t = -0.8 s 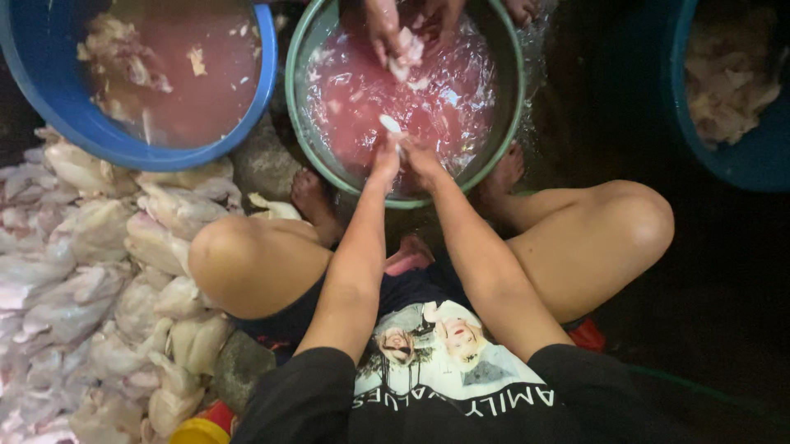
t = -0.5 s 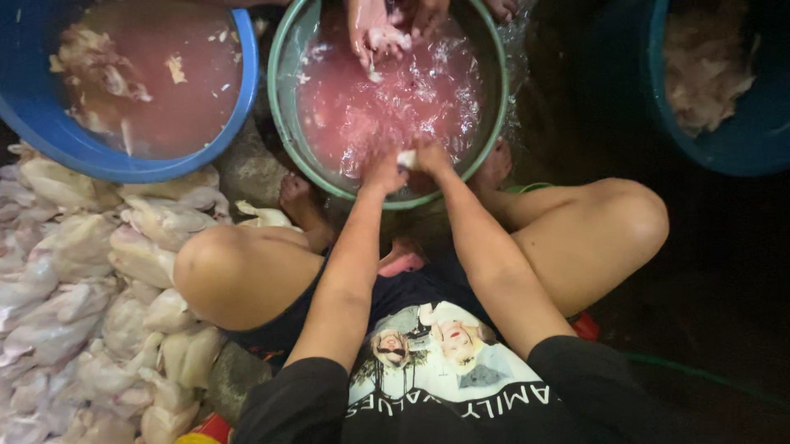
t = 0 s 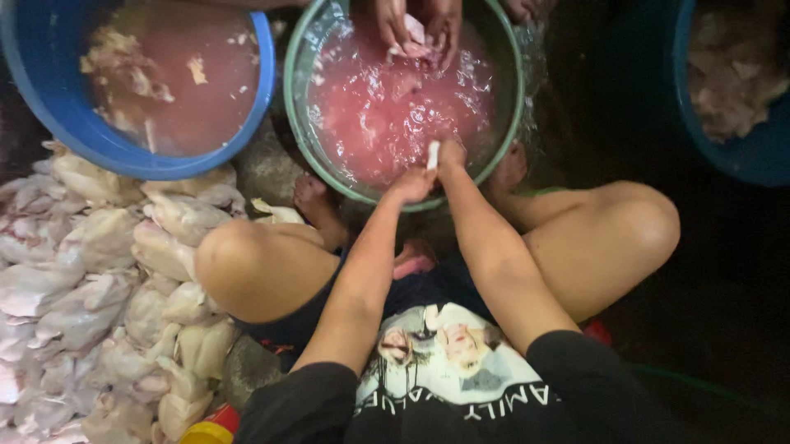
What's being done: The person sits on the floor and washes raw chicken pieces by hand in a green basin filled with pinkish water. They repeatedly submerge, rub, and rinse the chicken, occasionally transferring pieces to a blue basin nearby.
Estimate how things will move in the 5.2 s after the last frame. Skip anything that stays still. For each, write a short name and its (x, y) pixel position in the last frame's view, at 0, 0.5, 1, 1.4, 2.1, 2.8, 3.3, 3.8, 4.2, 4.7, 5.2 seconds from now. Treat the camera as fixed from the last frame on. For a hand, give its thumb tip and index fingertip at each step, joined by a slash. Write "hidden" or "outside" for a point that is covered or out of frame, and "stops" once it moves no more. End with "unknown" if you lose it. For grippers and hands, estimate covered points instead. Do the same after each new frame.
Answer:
small pale chicken piece: (433, 155) (421, 156) (407, 151) (775, 19) hidden hidden hidden hidden hidden hidden hidden
small pale chicken piece: hidden hidden hidden hidden (392, 156) (396, 148) (405, 138) (426, 146) (436, 158) (413, 151) (762, 46)
left hand: (442, 164)/(436, 182) (431, 152)/(429, 180) (384, 140)/(376, 142) (396, 150)/(379, 146) (377, 127)/(396, 142) (381, 126)/(401, 130) (401, 124)/(413, 123) (438, 132)/(443, 127) (446, 157)/(447, 152) (401, 134)/(405, 140) (400, 162)/(387, 155)
right hand: (434, 122)/(432, 125) (414, 130)/(430, 129) (418, 129)/(422, 137) (683, 67)/(701, 87) (384, 152)/(381, 144) (384, 143)/(379, 147) (396, 120)/(392, 136) (426, 106)/(410, 119) (438, 123)/(431, 128) (418, 126)/(422, 138) (679, 76)/(718, 95)

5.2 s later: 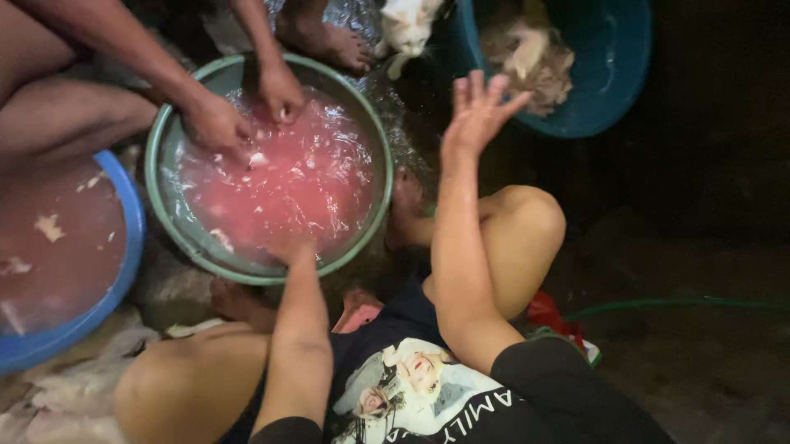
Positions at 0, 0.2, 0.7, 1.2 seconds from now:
small pale chicken piece: hidden hidden (307, 216) (269, 211)
left hand: (307, 232)/(293, 230) (291, 224)/(282, 223) (308, 205)/(307, 203) (284, 206)/(290, 208)
right hand: (487, 89)/(522, 91) (385, 114)/(416, 96) (304, 195)/(305, 193) (300, 223)/(310, 208)

